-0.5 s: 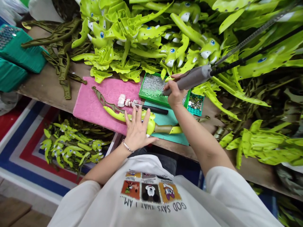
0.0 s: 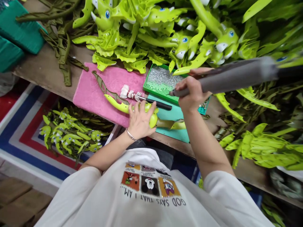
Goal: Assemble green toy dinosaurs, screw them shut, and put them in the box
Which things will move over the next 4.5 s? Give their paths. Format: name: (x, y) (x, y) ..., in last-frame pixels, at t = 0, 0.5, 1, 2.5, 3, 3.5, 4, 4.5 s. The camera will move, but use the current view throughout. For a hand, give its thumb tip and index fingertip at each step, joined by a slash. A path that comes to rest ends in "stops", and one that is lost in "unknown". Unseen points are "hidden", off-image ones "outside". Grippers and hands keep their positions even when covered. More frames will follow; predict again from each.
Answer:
green toy dinosaur bow with olive limbs: (150, 116) (150, 115) (150, 116) (141, 111) (142, 113) (137, 112) (137, 111) (131, 109)
gray electric screwdriver: (204, 74) (206, 75) (200, 70) (215, 81) (186, 72) (226, 90) (215, 114) (218, 83)
left hand: (154, 127)/(155, 103) (154, 126)/(154, 103) (154, 127)/(155, 103) (145, 125)/(146, 100) (147, 125)/(146, 99) (159, 123)/(159, 110) (160, 126)/(160, 109) (153, 123)/(155, 114)

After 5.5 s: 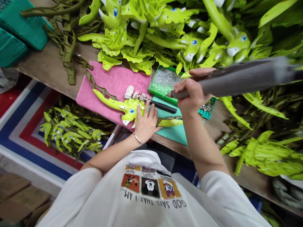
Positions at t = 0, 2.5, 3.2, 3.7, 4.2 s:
green toy dinosaur bow with olive limbs: (133, 110) (133, 111) (138, 113) (109, 126) (112, 128)
gray electric screwdriver: (234, 79) hidden (246, 105) (233, 96) (217, 86)
left hand: (161, 126)/(157, 109) (168, 126)/(172, 117) (130, 110)/(139, 100) (94, 127)/(100, 112) (108, 137)/(100, 122)

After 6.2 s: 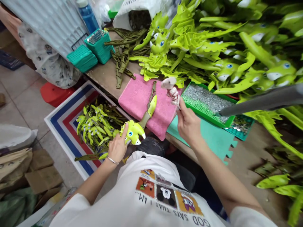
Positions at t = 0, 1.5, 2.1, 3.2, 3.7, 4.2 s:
green toy dinosaur bow with olive limbs: (134, 132) (165, 100) (164, 102) (171, 112) (147, 105) (123, 99)
cloth-wrapped hammer with black handle: (179, 106) (185, 111) stops
left hand: (123, 142)/(125, 125) (169, 118)/(171, 114) (166, 120)/(171, 117) (183, 127)/(178, 125) unknown

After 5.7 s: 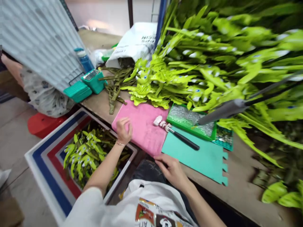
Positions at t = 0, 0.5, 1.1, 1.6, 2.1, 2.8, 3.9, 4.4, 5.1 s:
left hand: (129, 124)/(129, 120) (217, 165)/(221, 165) (237, 220)/(241, 224) (226, 202)/(227, 201) (223, 199)/(218, 192) (225, 200)/(214, 187) (221, 195)/(213, 186) (225, 200)/(224, 199) (216, 196)/(218, 198)
right hand: (158, 161)/(154, 162) (233, 197)/(226, 191) outside outside outside outside outside unknown

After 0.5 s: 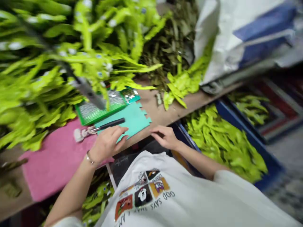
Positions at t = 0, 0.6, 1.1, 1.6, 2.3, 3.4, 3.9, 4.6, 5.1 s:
bunch of green dinosaur shell halves: hidden hidden hidden (253, 151) (280, 153) (261, 151) (240, 126) (194, 70) (176, 72)
left hand: (124, 135)/(127, 131) (161, 142)/(163, 140) (153, 138)/(154, 136) (152, 138)/(151, 135) (154, 136)/(149, 133) (151, 136)/(149, 133) (153, 137)/(154, 136) (147, 143)/(149, 141) (141, 145)/(144, 142)
right hand: (151, 134)/(148, 134) (223, 133)/(219, 125) (214, 127)/(208, 120) (237, 121)/(235, 119) (235, 135)/(239, 133) (215, 134)/(216, 129) unknown

